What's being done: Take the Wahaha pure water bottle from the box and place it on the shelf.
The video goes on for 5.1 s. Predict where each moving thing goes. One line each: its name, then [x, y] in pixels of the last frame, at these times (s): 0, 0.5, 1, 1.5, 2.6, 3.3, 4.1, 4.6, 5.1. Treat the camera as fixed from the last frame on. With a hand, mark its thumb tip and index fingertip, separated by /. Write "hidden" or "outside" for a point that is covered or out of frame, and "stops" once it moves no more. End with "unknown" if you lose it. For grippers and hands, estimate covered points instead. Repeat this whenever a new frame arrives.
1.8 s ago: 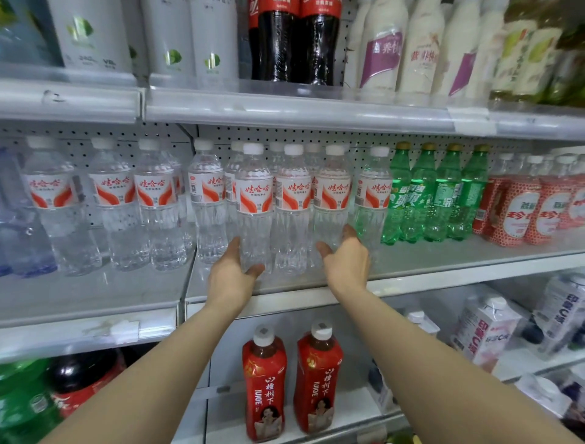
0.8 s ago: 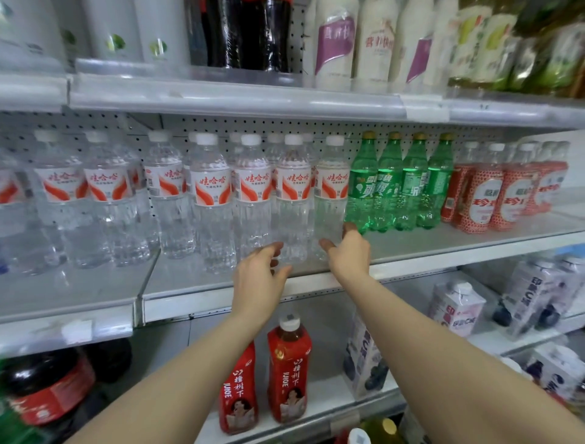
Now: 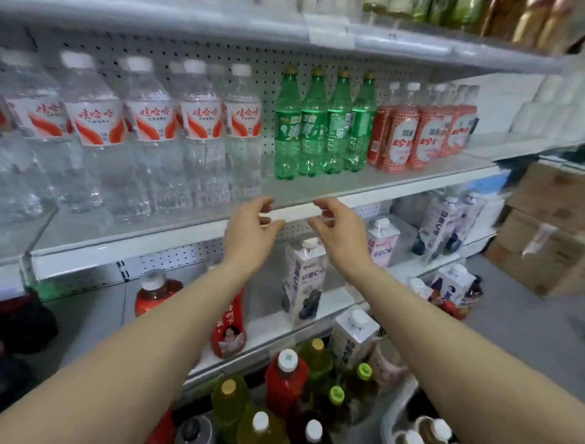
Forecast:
Wahaha water bottle: hidden outside outside outside [389, 361] [199, 295] [16, 180] [27, 150] [38, 150]
left hand: [283, 220]/[273, 197] [423, 305]/[410, 281] [507, 412]/[498, 390] [503, 442]/[498, 418] [393, 403]/[387, 368] [213, 332]/[201, 312] [52, 230]/[34, 205] [57, 199]/[27, 170] [65, 192]/[44, 168]
right hand: [310, 218]/[315, 201] [463, 306]/[464, 287] outside/[541, 422] outside [388, 301]/[385, 298] [181, 313]/[213, 278] outside/[26, 177] [10, 170]/[42, 135] [49, 186]/[61, 159]

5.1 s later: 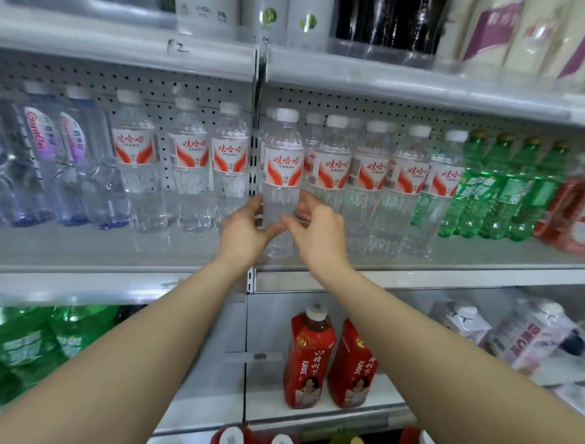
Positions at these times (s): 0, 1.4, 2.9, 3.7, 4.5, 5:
Wahaha water bottle: outside outside outside outside [534, 443] [382, 343]
left hand: [289, 221]/[271, 197] [526, 408]/[519, 384] outside outside outside/[522, 434] [397, 387]/[369, 340]
right hand: [283, 216]/[292, 194] [559, 413]/[548, 386] outside outside [533, 439]/[532, 412] [376, 367]/[387, 339]

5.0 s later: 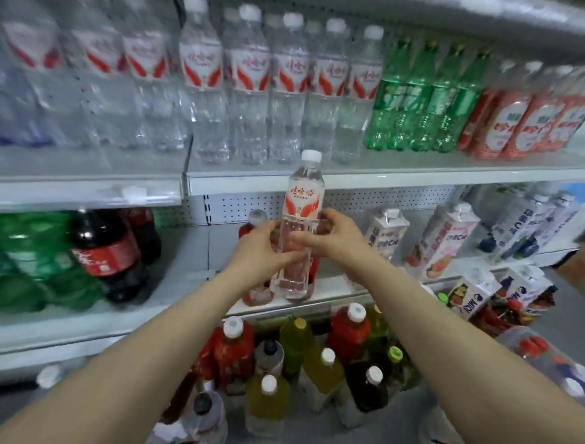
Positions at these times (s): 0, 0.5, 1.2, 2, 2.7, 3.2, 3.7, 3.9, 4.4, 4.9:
Wahaha water bottle: [299, 225] [168, 144] [122, 81] [140, 82] [143, 76] stops
left hand: [308, 255]/[291, 227] [192, 196]/[174, 155] [153, 117]/[122, 97] [162, 131]/[127, 90] [183, 155]/[160, 128] [315, 216]/[311, 195] [467, 295]/[465, 273] [522, 332]/[525, 311] [577, 384]/[574, 362] [569, 382]/[558, 366]
right hand: [288, 238]/[303, 221] [171, 163]/[186, 146] [137, 102]/[157, 71] [161, 124]/[168, 81] [189, 142]/[184, 107] [332, 210]/[328, 186] [490, 292]/[486, 270] [552, 335]/[547, 311] outside [565, 402]/[562, 384]

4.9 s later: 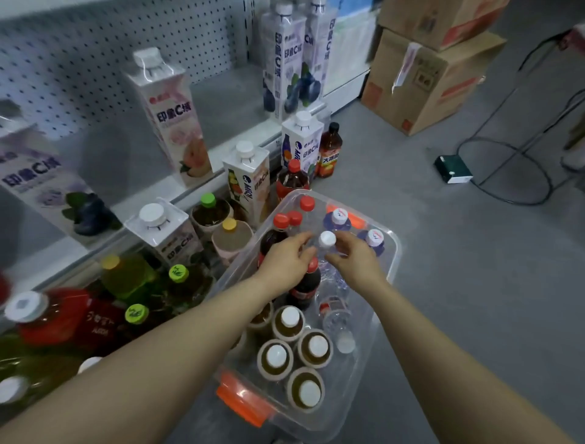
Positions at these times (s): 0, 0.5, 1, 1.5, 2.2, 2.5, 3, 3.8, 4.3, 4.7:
Wahaha water bottle: [324, 254] [323, 241] [284, 209] [83, 243] outside hidden hidden hidden hidden hidden
left hand: [315, 244]/[313, 228] [309, 244]/[311, 222] [303, 242]/[287, 197] [125, 264]/[112, 225] outside unknown
right hand: [327, 258]/[327, 238] [320, 226]/[323, 220] [284, 103]/[297, 147] [77, 215]/[98, 188] outside unknown

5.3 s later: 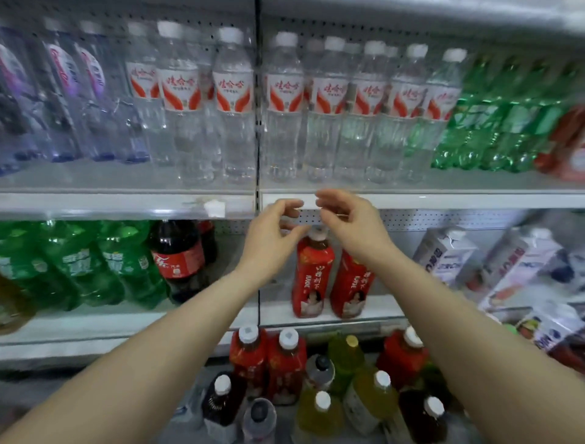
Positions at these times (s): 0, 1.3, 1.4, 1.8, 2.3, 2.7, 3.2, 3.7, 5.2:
Wahaha water bottle: hidden outside outside outside outside outside outside outside [309, 226]
left hand: [307, 225]/[303, 205] outside outside outside outside outside outside outside [320, 261]/[298, 226]
right hand: [322, 212]/[314, 194] outside outside outside outside outside outside outside [300, 233]/[309, 217]

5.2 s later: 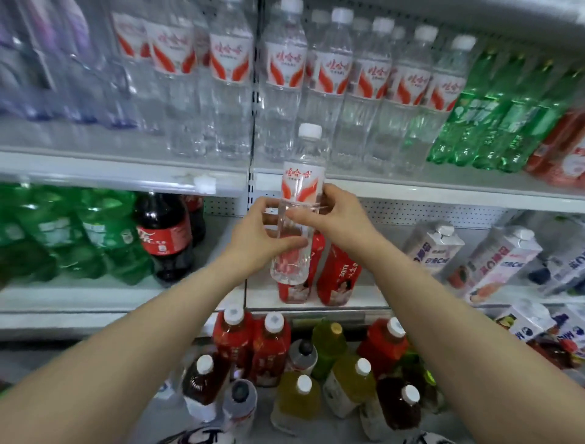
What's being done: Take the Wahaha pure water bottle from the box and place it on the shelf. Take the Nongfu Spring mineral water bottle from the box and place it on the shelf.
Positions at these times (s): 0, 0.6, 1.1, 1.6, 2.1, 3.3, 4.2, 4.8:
Wahaha water bottle: [298, 205] [156, 120] [69, 44] [93, 47] [98, 52] [119, 57] hidden hidden
left hand: [307, 242]/[287, 206] [188, 175]/[156, 133] [114, 101]/[76, 66] [128, 98]/[96, 62] [139, 108]/[103, 66] [312, 200]/[313, 180] [564, 369]/[579, 353] outside
right hand: [288, 213]/[298, 197] [156, 140]/[172, 116] [76, 68]/[115, 32] [118, 93]/[136, 56] [126, 104]/[142, 64] [329, 201]/[323, 176] [583, 382]/[577, 355] outside

